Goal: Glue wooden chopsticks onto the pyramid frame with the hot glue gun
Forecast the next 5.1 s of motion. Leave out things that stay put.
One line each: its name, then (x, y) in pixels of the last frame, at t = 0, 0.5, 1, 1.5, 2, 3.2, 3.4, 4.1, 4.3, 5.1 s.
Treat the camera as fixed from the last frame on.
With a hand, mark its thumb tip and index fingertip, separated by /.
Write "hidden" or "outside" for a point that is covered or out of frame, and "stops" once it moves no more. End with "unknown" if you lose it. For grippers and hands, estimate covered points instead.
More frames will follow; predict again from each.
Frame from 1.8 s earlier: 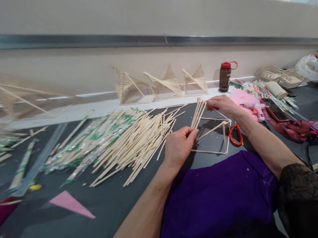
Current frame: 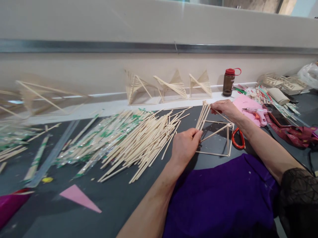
wooden chopstick: (205, 118) (205, 118) (205, 118) (204, 123) stops
left hand: (201, 131)/(201, 140) (201, 131)/(201, 140) (200, 133)/(202, 139) (195, 142)/(198, 140) (195, 145)/(196, 143) (195, 145)/(195, 146) stops

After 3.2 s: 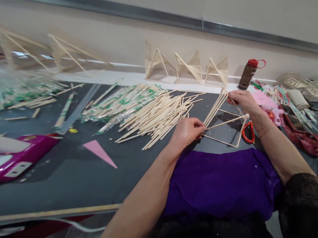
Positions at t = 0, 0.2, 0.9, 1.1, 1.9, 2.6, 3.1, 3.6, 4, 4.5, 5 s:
right hand: (227, 94)/(228, 99) (227, 94)/(228, 99) (228, 94)/(227, 100) (228, 94)/(228, 100) (227, 94)/(227, 99) (236, 90)/(234, 95) (250, 122)/(247, 118) (232, 98)/(229, 97) (229, 96)/(227, 96) (228, 97)/(227, 96) (232, 93)/(229, 93)

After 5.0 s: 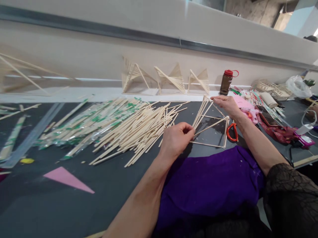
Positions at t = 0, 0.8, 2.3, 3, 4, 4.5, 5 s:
wooden chopstick: (203, 115) (204, 114) (210, 116) (199, 106) (207, 112) (202, 111) (198, 107)
pink hot glue gun: (251, 112) (251, 112) (251, 112) (251, 112) (272, 98) (252, 77) (245, 81)
left hand: (193, 131)/(194, 133) (199, 130)/(196, 130) (195, 128)/(195, 130) (191, 124)/(191, 124) (197, 128)/(197, 128) (194, 127)/(193, 127) (192, 126)/(190, 125)
right hand: (213, 100)/(211, 100) (211, 96)/(208, 97) (222, 103)/(225, 107) unknown

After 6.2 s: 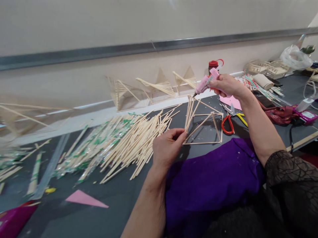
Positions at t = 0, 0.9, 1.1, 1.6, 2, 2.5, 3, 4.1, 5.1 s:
wooden chopstick: (193, 115) (193, 115) (193, 115) (194, 115) (194, 115) (192, 114) (192, 114) (179, 113) (180, 114)
pink hot glue gun: (208, 81) (207, 81) (207, 81) (207, 81) (208, 80) (208, 81) (208, 81) (203, 66) (203, 70)
right hand: (209, 85)/(214, 90) (208, 86)/(212, 91) (208, 86)/(213, 91) (209, 85)/(213, 90) (210, 85)/(214, 90) (210, 86)/(214, 90) (211, 85)/(215, 90) (207, 71)/(211, 80) (205, 76)/(212, 84)

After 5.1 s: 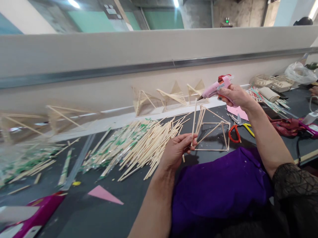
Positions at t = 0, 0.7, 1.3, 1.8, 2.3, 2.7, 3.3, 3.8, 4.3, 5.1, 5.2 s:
wooden chopstick: (194, 122) (198, 119) (202, 123) (202, 123) (202, 124) (202, 124) (202, 123) (202, 123) (202, 123) (201, 125) (202, 125)
pink hot glue gun: (218, 87) (238, 86) (243, 100) (246, 107) (248, 110) stops
right hand: (216, 90)/(222, 97) (237, 87)/(239, 92) unknown

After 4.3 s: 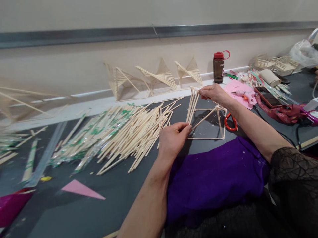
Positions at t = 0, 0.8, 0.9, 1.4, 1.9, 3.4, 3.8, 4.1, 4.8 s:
left hand: (189, 126)/(191, 126) (189, 128)/(191, 129) (189, 129)/(190, 129) (192, 134)/(190, 132) (188, 134)/(189, 135) stops
right hand: (200, 92)/(202, 98) (201, 93)/(202, 98) (201, 92)/(203, 98) (201, 92)/(202, 98) (200, 92)/(202, 97) (194, 86)/(197, 93) stops

